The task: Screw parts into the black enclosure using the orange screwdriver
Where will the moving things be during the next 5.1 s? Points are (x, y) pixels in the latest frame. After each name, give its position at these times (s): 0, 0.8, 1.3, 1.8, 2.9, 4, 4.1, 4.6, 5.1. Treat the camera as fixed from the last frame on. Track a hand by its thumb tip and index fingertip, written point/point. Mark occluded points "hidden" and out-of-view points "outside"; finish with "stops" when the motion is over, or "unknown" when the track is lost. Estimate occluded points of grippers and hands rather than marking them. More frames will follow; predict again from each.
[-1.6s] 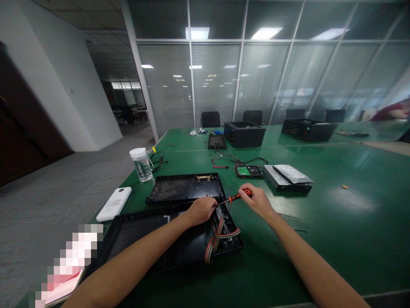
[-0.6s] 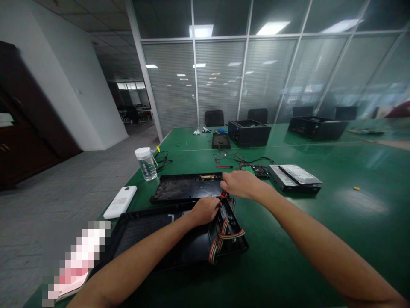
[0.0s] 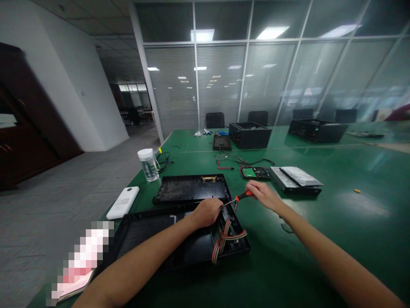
orange and black screwdriver: (238, 198) (250, 272) (256, 257) hidden (254, 195) (251, 189) (250, 186) (243, 201) (243, 201)
black enclosure panel with ribbon cable: (177, 239) (177, 239) (189, 236) hidden (183, 191) stops
black enclosure panel with gold strip: (192, 189) (192, 190) (191, 187) (192, 225) (189, 233) stops
left hand: (220, 211)/(222, 210) (205, 200)/(199, 199) (192, 201)/(195, 198) (188, 255)/(188, 256) (231, 224)/(231, 211) unknown
right hand: (247, 188)/(247, 195) (247, 263)/(245, 256) (257, 252)/(253, 249) unknown

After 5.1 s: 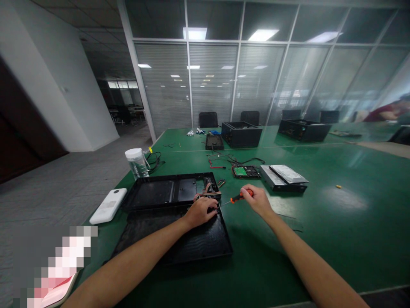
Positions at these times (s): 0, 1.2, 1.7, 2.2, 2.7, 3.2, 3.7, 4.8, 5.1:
orange and black screwdriver: (233, 200) (232, 201) (218, 199) (219, 199) (221, 198) (258, 180) (231, 285) (250, 197) (252, 185)
black enclosure panel with ribbon cable: (172, 192) (172, 192) (172, 192) (172, 192) (172, 192) (172, 192) (169, 192) (173, 230) (170, 243)
black enclosure panel with gold strip: (175, 236) (174, 237) (174, 238) (174, 238) (174, 237) (175, 237) (175, 238) (178, 198) (179, 190)
left hand: (216, 213)/(218, 205) (216, 213)/(218, 206) (216, 213)/(217, 207) (216, 213)/(217, 208) (216, 213)/(218, 209) (219, 221)/(221, 220) (198, 202)/(196, 199) (179, 266)/(180, 266) (179, 280)/(182, 278)
right hand: (242, 191)/(241, 195) (240, 192)/(240, 195) (215, 189)/(220, 188) (217, 188)/(224, 187) (220, 187)/(230, 192) (260, 179)/(259, 180) (231, 269)/(224, 264) unknown

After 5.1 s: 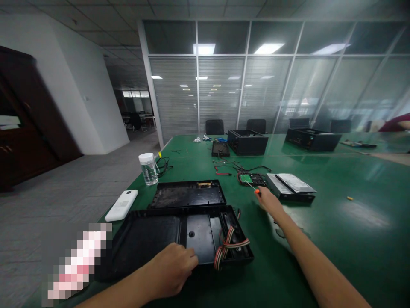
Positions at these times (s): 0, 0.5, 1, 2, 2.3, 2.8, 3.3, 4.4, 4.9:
orange and black screwdriver: (258, 192) (233, 204) (228, 206) (240, 195) (239, 191) (231, 202) (230, 203) (220, 200) (221, 201)
black enclosure panel with ribbon cable: (179, 240) (175, 235) (175, 233) (172, 234) stops
left hand: (188, 273)/(191, 273) (199, 213)/(200, 212) (205, 209)/(206, 210) (217, 212)/(220, 213) (215, 214)/(218, 214) stops
right hand: (255, 194)/(255, 189) (231, 207)/(231, 211) (227, 208)/(227, 210) (236, 197)/(239, 202) (244, 201)/(243, 194) (241, 193)/(242, 197) (239, 194)/(240, 197) (216, 186)/(226, 188) (220, 186)/(229, 191)

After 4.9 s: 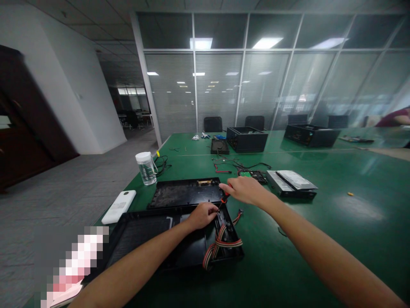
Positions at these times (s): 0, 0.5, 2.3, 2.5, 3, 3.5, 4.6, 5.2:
orange and black screwdriver: (224, 201) (254, 180) hidden (235, 211) (256, 196) (252, 199) (244, 198) (257, 203)
black enclosure panel with ribbon cable: (171, 240) (171, 239) (182, 190) (182, 195) stops
black enclosure panel with gold strip: (187, 193) (187, 193) (179, 231) (181, 244) (186, 241) stops
left hand: (215, 215)/(219, 214) (217, 212)/(220, 212) (184, 264)/(185, 264) (180, 280)/(184, 277) (215, 250)/(213, 235) (222, 218)/(222, 220) (226, 213)/(227, 216) (227, 215)/(227, 217)
right hand: (222, 185)/(232, 190) (258, 187)/(255, 190) (230, 208)/(222, 200) (239, 207)/(230, 194) (252, 198)/(249, 187) (246, 201)/(243, 190) (243, 202)/(246, 200) (265, 186)/(263, 187)

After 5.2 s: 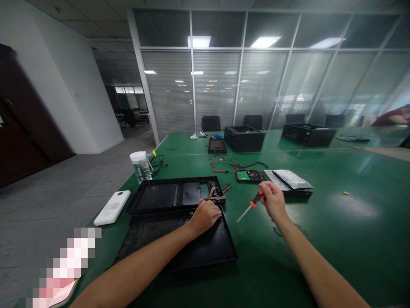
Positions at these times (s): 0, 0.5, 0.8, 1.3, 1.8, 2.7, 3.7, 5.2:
orange and black screwdriver: (252, 204) (238, 205) (234, 206) (226, 203) (223, 202) (224, 203) (266, 184) hidden
black enclosure panel with ribbon cable: (176, 195) (176, 195) (176, 195) (176, 195) (176, 195) (176, 195) (176, 195) (177, 236)
black enclosure panel with gold strip: (179, 240) (179, 240) (178, 241) (176, 241) (175, 244) (175, 243) (174, 245) (185, 197)
left hand: (222, 216)/(221, 218) (219, 217)/(221, 217) (218, 217)/(220, 211) (219, 218)/(219, 212) (218, 218)/(219, 213) (218, 218)/(219, 213) (223, 233)/(224, 229) (182, 277)/(182, 276)
right hand: (260, 186)/(258, 187) (251, 197)/(249, 197) (247, 198)/(246, 197) (230, 199)/(232, 195) (221, 191)/(229, 191) (223, 192)/(231, 194) (255, 188)/(257, 190) (234, 204)/(227, 194)

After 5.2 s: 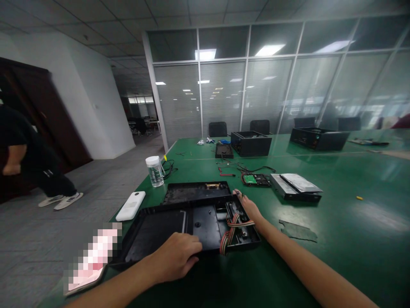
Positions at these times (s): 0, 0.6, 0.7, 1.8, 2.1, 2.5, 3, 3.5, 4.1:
orange and black screwdriver: hidden (248, 199) (243, 202) (232, 211) (233, 212) (245, 198) (243, 199) (245, 190) (237, 204)
black enclosure panel with ribbon cable: (189, 229) (187, 233) (187, 233) (179, 238) (179, 239) stops
left hand: (195, 261)/(195, 259) (198, 230)/(196, 221) (198, 213)/(197, 204) (202, 215)/(206, 217) (214, 212)/(216, 213) (220, 212)/(221, 214) stops
right hand: (240, 204)/(233, 195) (244, 200)/(246, 206) (240, 205)/(241, 209) (233, 214)/(234, 216) (233, 219)/(236, 225) (239, 199)/(245, 209) (238, 200)/(242, 207) (249, 199)/(248, 194) (244, 197)/(246, 202)

